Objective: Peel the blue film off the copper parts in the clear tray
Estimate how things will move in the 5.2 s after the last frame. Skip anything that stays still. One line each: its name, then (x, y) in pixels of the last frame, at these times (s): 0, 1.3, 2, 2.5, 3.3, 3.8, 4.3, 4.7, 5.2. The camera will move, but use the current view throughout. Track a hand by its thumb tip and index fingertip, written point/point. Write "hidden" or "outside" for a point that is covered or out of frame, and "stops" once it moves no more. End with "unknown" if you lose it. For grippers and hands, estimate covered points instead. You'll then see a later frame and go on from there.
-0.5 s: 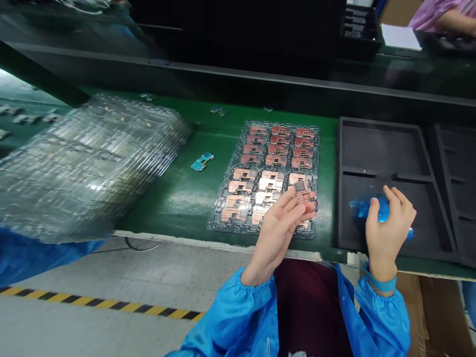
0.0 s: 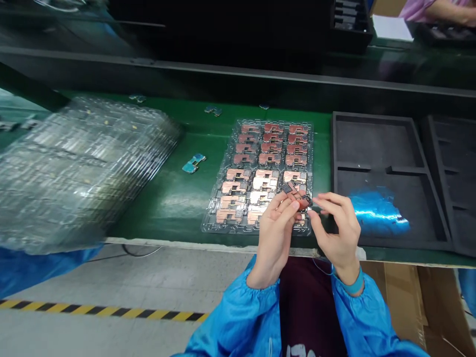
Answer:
bare copper part: (297, 196) (301, 200) (300, 202) (301, 204) (273, 179) (249, 126) stops
copper part with blue film: (264, 106) (264, 106) (264, 106) (264, 106) (264, 106) (264, 106) (307, 79) (350, 69) (349, 183)
left hand: (302, 199)/(296, 194) (303, 204)/(291, 199) (303, 205)/(290, 205) (303, 203)/(301, 205) (276, 183)/(279, 184) (249, 124)/(249, 126) (303, 109)/(298, 106) (325, 117)/(319, 116) (344, 186)/(344, 187)
right hand: (313, 211)/(312, 201) (318, 202)/(318, 203) (321, 198)/(309, 208) (318, 197)/(312, 210) (326, 197)/(307, 204) (359, 191)/(351, 189) unknown

